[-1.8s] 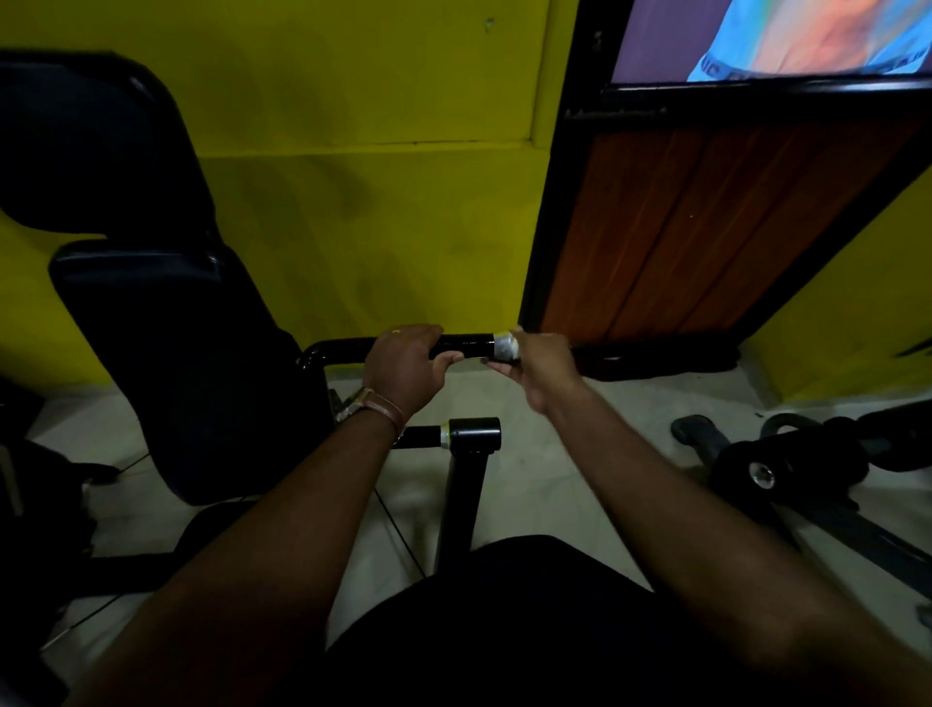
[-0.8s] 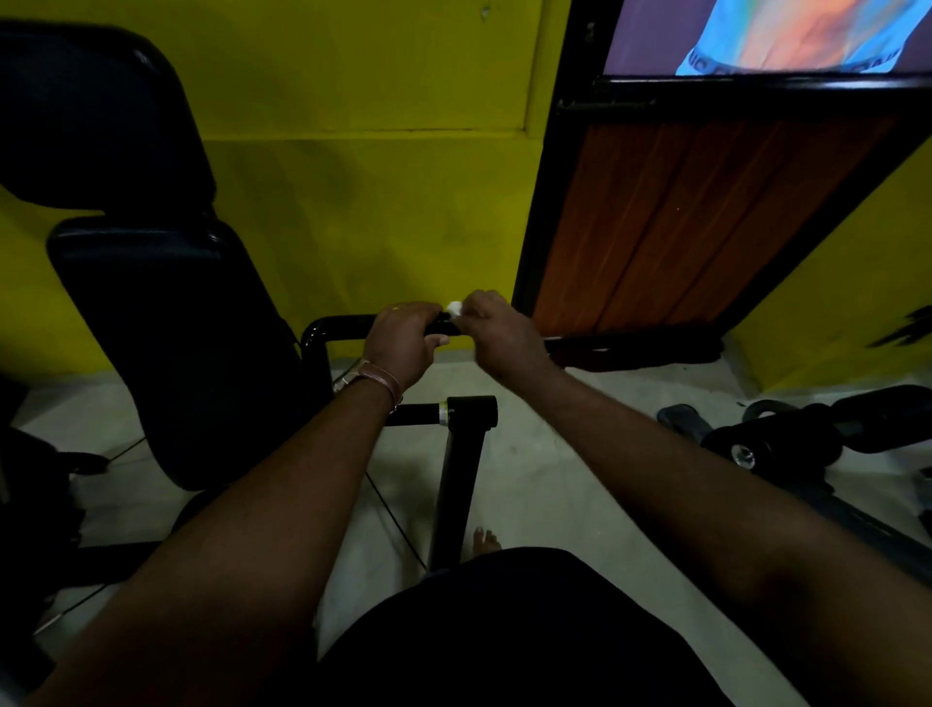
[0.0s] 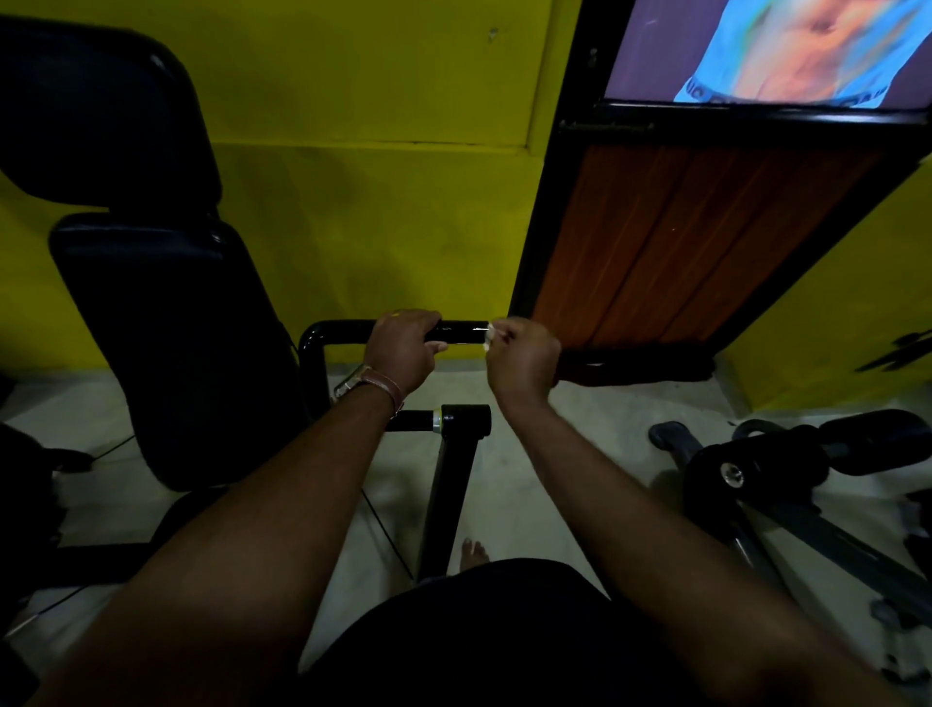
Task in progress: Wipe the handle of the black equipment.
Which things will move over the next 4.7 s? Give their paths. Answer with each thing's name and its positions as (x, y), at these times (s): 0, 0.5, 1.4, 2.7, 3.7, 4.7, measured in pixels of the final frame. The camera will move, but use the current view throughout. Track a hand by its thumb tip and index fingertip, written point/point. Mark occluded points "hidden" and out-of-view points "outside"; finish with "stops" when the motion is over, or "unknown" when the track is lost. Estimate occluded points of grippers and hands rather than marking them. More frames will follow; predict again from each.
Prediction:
crumpled white wipe: (491, 334) (485, 308) hidden (498, 310) (440, 389) hidden
left hand: (442, 347)/(433, 328) (442, 346)/(434, 328) (440, 345)/(431, 322) (441, 342)/(435, 322) (431, 383)/(412, 378) unknown

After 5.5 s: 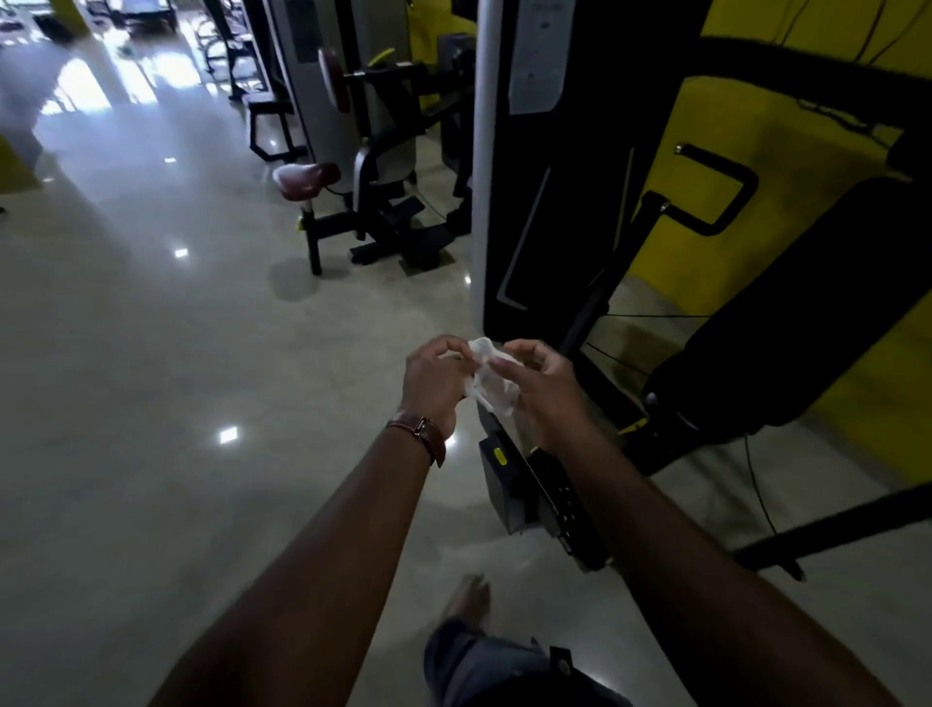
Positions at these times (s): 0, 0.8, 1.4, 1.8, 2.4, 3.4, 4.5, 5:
crumpled white wipe: (492, 378) (535, 235) (560, 204) (611, 190) (661, 198) hidden hidden hidden
left hand: (474, 372)/(476, 356) (529, 245)/(537, 226) (560, 199)/(561, 201) (613, 190)/(608, 185) (662, 198)/(663, 199) (658, 207)/(671, 203) stops
right hand: (495, 361)/(505, 355) (546, 229)/(550, 231) (566, 195)/(577, 203) (624, 186)/(622, 184) (670, 200)/(670, 195) (679, 208)/(678, 209) unknown

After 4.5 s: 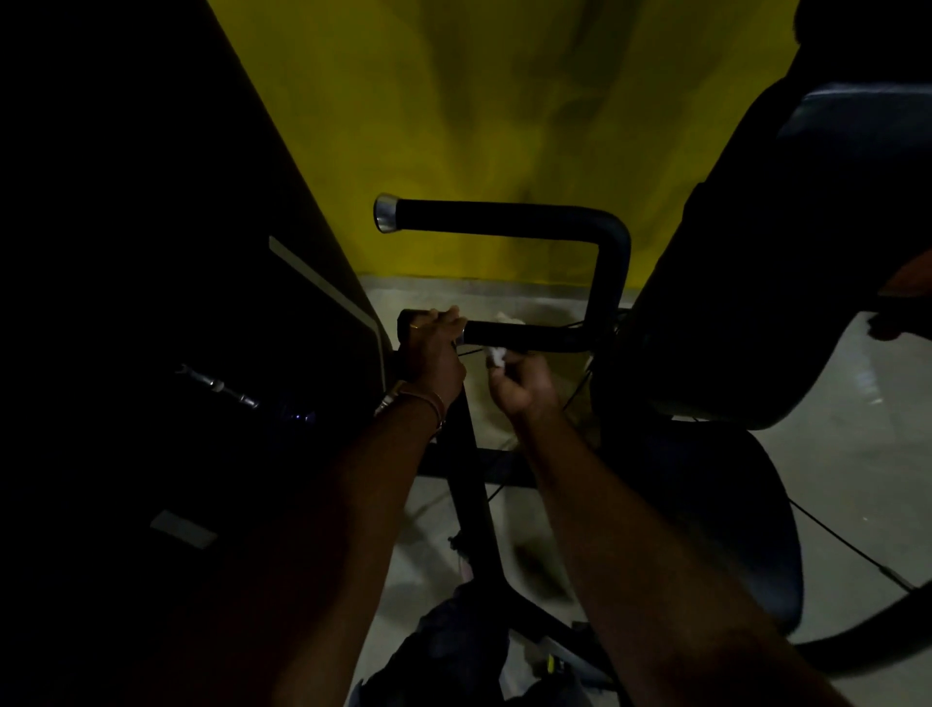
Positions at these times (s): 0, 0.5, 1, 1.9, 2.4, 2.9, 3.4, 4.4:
crumpled white wipe: hidden hidden (498, 316) (495, 329) (506, 362) (530, 359) (511, 324) (593, 353)
left hand: (441, 349)/(451, 322) (448, 348)/(453, 311) (454, 349)/(458, 315) (451, 375)/(464, 316) (468, 368)/(467, 312) (464, 368)/(468, 313) (488, 357)/(498, 322) (512, 366)/(509, 316)

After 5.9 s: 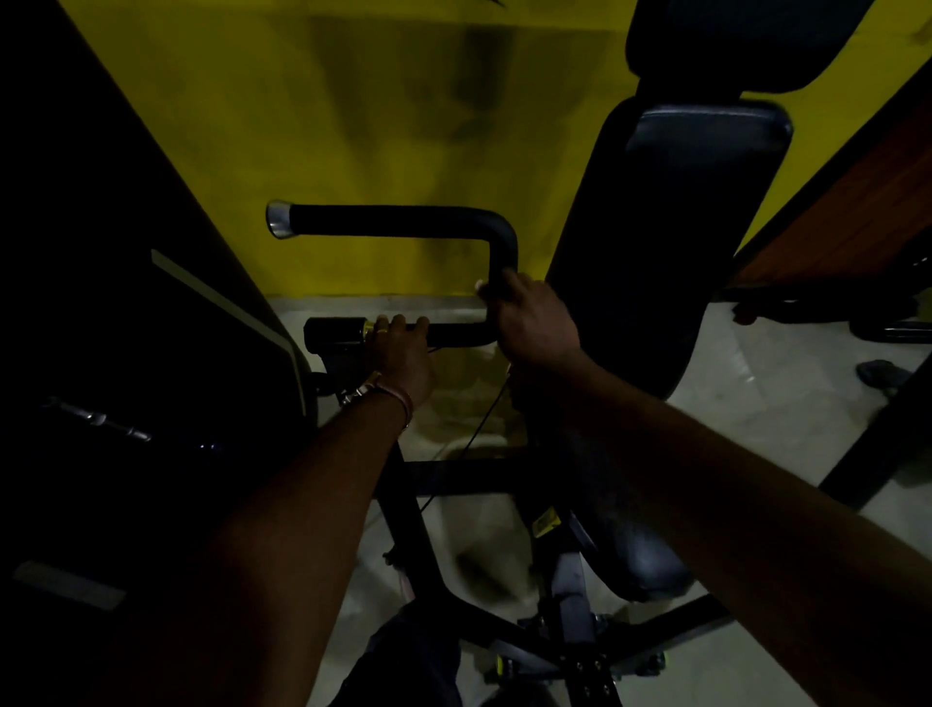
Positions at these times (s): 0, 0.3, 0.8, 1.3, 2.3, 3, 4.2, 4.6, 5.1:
crumpled white wipe: (485, 289) (517, 311) (511, 308) (512, 257) (506, 314) (516, 211) hidden (488, 206) (434, 195)
left hand: (428, 366)/(421, 318) (468, 358)/(475, 332) (468, 352)/(475, 309) (468, 337)/(462, 307) (429, 239)/(419, 215) (429, 238)/(421, 214) (417, 242)/(418, 212) (419, 247)/(422, 214) (358, 248)/(347, 213)
right hand: (493, 313)/(485, 288) (519, 311)/(519, 307) (508, 312)/(510, 316) (512, 256)/(515, 262) (500, 299)/(497, 298) (513, 216)/(520, 225) (501, 238)/(495, 220) (503, 256)/(485, 220) (436, 232)/(423, 218)

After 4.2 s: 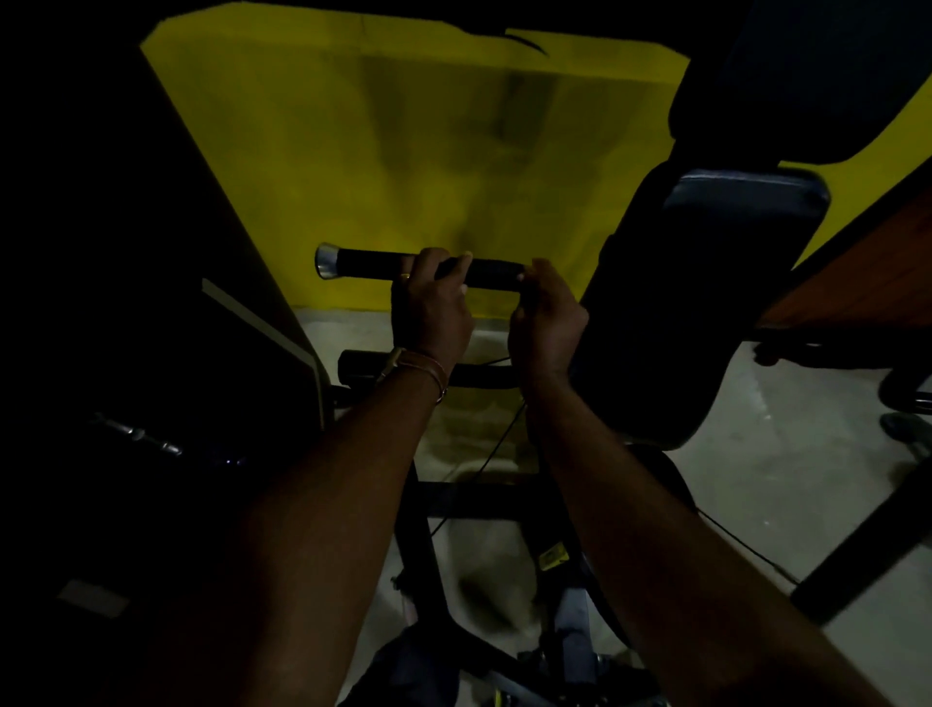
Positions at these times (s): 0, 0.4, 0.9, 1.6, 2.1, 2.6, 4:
crumpled white wipe: hidden (525, 261) (475, 249) hidden hidden hidden hidden
left hand: (454, 291)/(458, 263) (455, 295)/(461, 264) (396, 291)/(389, 258) (385, 295)/(374, 261) (356, 284)/(347, 249) (326, 274)/(329, 253) (300, 274)/(323, 267)
right hand: (535, 293)/(531, 275) (536, 309)/(521, 274) (475, 285)/(462, 269) (478, 278)/(467, 256) (417, 279)/(413, 255) (345, 275)/(336, 255) (316, 291)/(333, 291)

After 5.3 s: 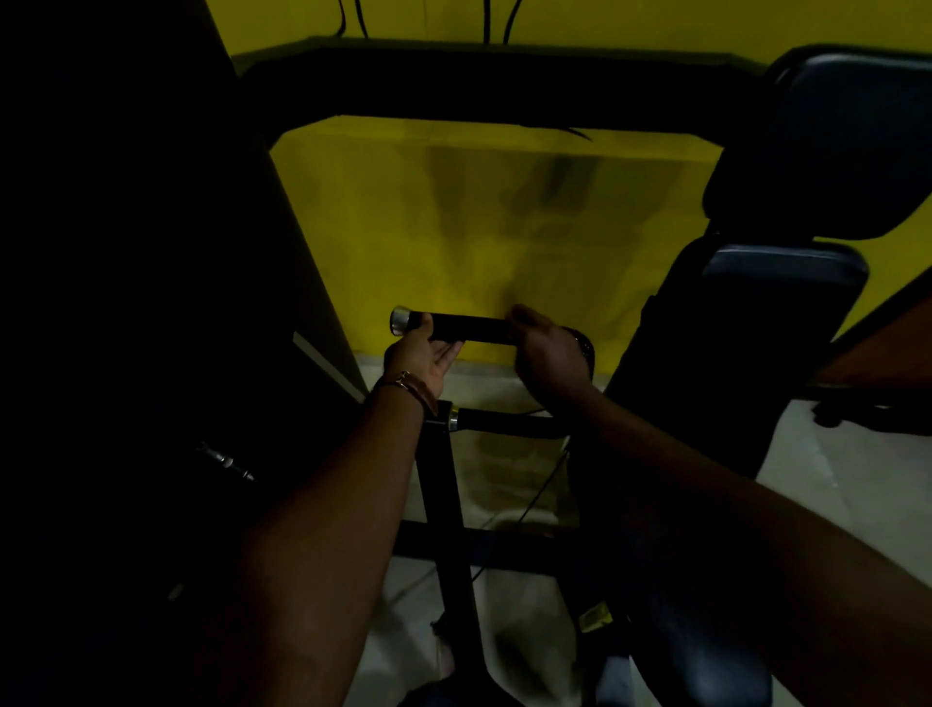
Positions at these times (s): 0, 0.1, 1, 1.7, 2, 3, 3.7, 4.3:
crumpled white wipe: hidden (493, 305) (598, 362) hidden hidden hidden (648, 524) outside
left hand: (437, 318)/(446, 328) (446, 318)/(455, 327) (554, 352)/(549, 357) (541, 440)/(548, 417) (536, 454)/(542, 415) (521, 474)/(520, 416) (663, 525)/(648, 502) outside
right hand: (516, 339)/(504, 325) (483, 337)/(475, 325) (584, 402)/(582, 367) (572, 370)/(573, 342) (566, 424)/(561, 407) (571, 443)/(574, 435) (663, 541)/(653, 525) outside

